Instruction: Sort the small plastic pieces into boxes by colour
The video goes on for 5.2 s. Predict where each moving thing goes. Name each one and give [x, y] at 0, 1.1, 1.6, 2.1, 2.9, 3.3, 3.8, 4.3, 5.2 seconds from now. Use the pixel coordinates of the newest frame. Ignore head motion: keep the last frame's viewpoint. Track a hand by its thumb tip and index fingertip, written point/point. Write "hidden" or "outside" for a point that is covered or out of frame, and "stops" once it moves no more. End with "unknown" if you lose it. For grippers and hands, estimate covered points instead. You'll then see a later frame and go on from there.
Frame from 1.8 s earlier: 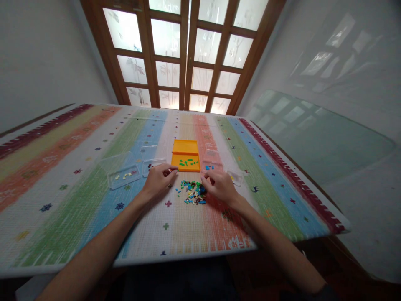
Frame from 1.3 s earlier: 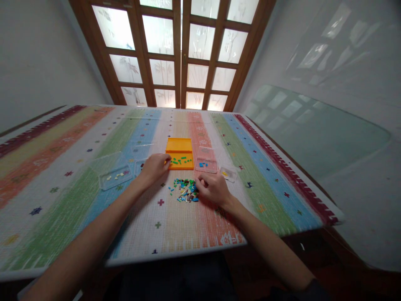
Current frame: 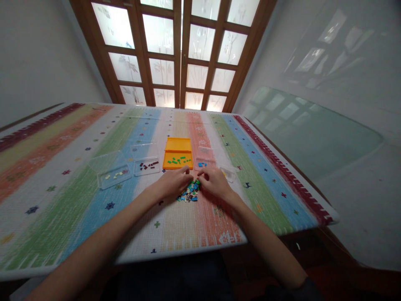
small green plastic piece: [191, 178] [184, 158] [181, 159] [182, 157] [184, 159] hidden hidden hidden hidden
small green plastic piece: hidden hidden hidden hidden hidden hidden hidden [201, 179] [179, 161]
left hand: [189, 182]/[192, 181] [182, 159]/[183, 161] [179, 161]/[180, 162] [181, 158]/[180, 161] [182, 161]/[184, 162] [179, 160]/[183, 164] [192, 169]/[194, 170] [199, 183]/[199, 182] [177, 163]/[179, 164]
right hand: [200, 178]/[196, 178] [201, 178]/[197, 176] [203, 179]/[198, 178] [201, 183]/[199, 183] [201, 183]/[199, 185] [202, 183]/[200, 184] [204, 180]/[202, 185] [207, 177]/[205, 181] [198, 179]/[193, 179]

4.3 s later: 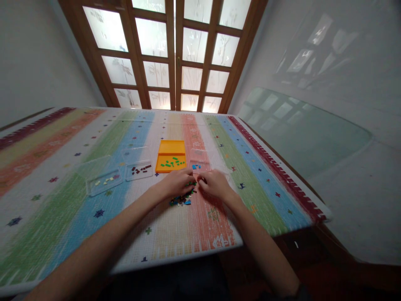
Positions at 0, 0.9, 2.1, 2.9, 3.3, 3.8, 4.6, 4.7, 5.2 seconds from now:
small green plastic piece: [195, 181] [172, 164] hidden hidden hidden hidden hidden hidden hidden
small green plastic piece: hidden hidden hidden [171, 162] [162, 160] [162, 161] hidden hidden hidden
left hand: [193, 186]/[193, 185] [170, 166]/[172, 167] [182, 182]/[185, 180] [170, 165]/[169, 166] [161, 158]/[160, 160] [159, 160]/[160, 164] [160, 183]/[164, 184] stops
right hand: [201, 179]/[200, 183] [192, 181]/[187, 181] [182, 176]/[185, 180] [188, 170]/[188, 177] [192, 171]/[192, 177] [192, 171]/[194, 179] [194, 188]/[187, 191] [194, 188]/[188, 190] [196, 188]/[191, 189]

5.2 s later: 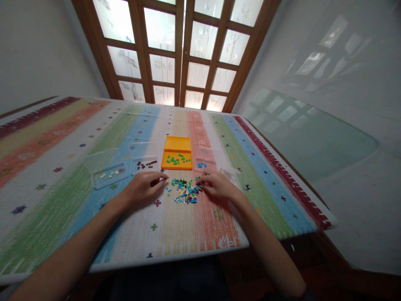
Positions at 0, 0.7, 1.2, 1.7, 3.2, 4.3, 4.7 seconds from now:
small blue plastic piece: hidden hidden hidden [198, 185] [205, 164] stops
right hand: [201, 187]/[196, 187] [202, 186]/[199, 188] [199, 189]/[194, 190] [201, 189]/[200, 190] [208, 165]/[204, 168] [209, 166]/[208, 167] [208, 166]/[208, 167]

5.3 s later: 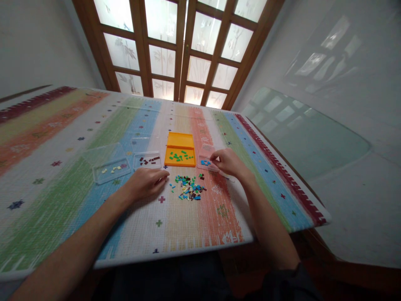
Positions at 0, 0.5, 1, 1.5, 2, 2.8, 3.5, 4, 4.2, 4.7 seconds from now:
left hand: [165, 179]/[167, 181] [165, 179]/[167, 181] [173, 186]/[175, 188] [178, 192]/[176, 198] [177, 193]/[178, 197] [175, 188]/[176, 192] [171, 187]/[175, 189] stops
right hand: [215, 162]/[209, 163] [213, 163]/[208, 165] [191, 189]/[185, 193] [191, 188]/[185, 191] [192, 189]/[185, 192] [190, 189]/[185, 191] [187, 185]/[187, 188] stops

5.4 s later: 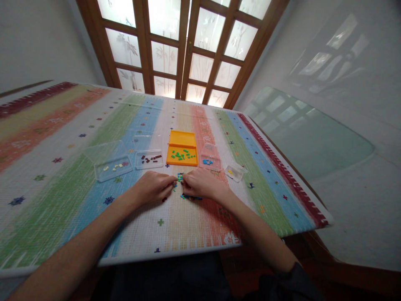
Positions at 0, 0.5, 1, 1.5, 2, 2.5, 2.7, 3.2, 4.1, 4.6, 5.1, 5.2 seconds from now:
small yellow plastic piece: hidden [183, 180] [188, 178] [218, 173] [238, 175] [237, 176] hidden hidden hidden hidden hidden hidden
small yellow plastic piece: hidden hidden hidden hidden hidden hidden hidden hidden hidden [179, 173] [213, 167] [222, 169]
left hand: [171, 184]/[173, 187] [171, 184]/[173, 187] [170, 185]/[173, 188] [170, 185]/[172, 188] [170, 184]/[173, 188] [170, 184]/[171, 188] [170, 184]/[171, 188] [169, 184]/[170, 187] [168, 183]/[165, 187] stops
right hand: [185, 185]/[187, 185] [185, 186]/[187, 184] [190, 181]/[191, 182] [217, 176]/[217, 178] [239, 177]/[238, 178] [238, 177]/[236, 179] [226, 177]/[222, 178] [191, 184]/[190, 186] [181, 175]/[181, 176] [182, 175]/[182, 176] [213, 171]/[214, 169] [224, 171]/[225, 170]

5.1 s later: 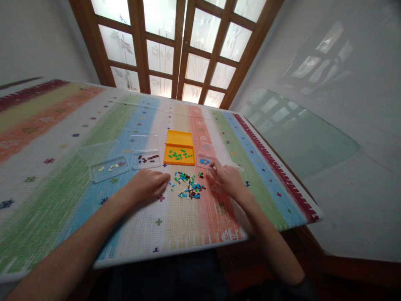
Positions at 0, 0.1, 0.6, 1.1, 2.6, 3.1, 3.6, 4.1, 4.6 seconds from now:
small yellow plastic piece: [210, 166] [219, 168] [230, 172] hidden hidden hidden hidden hidden hidden
small dark brown plastic piece: hidden hidden hidden hidden [191, 177] [168, 161] [142, 157] [141, 158] [140, 162]
left hand: [165, 181]/[162, 187] [166, 182]/[162, 187] [166, 182]/[162, 189] [165, 182]/[162, 188] [173, 181]/[176, 177] [153, 169]/[143, 179] [109, 150]/[109, 161] [113, 149]/[112, 161] [115, 150]/[114, 161]
right hand: [210, 170]/[211, 168] [221, 170]/[222, 169] [236, 175]/[232, 177] [217, 176]/[215, 174] [191, 178]/[193, 184] [166, 162]/[167, 166] [141, 159]/[144, 159] [139, 160]/[143, 159] [144, 159]/[141, 160]

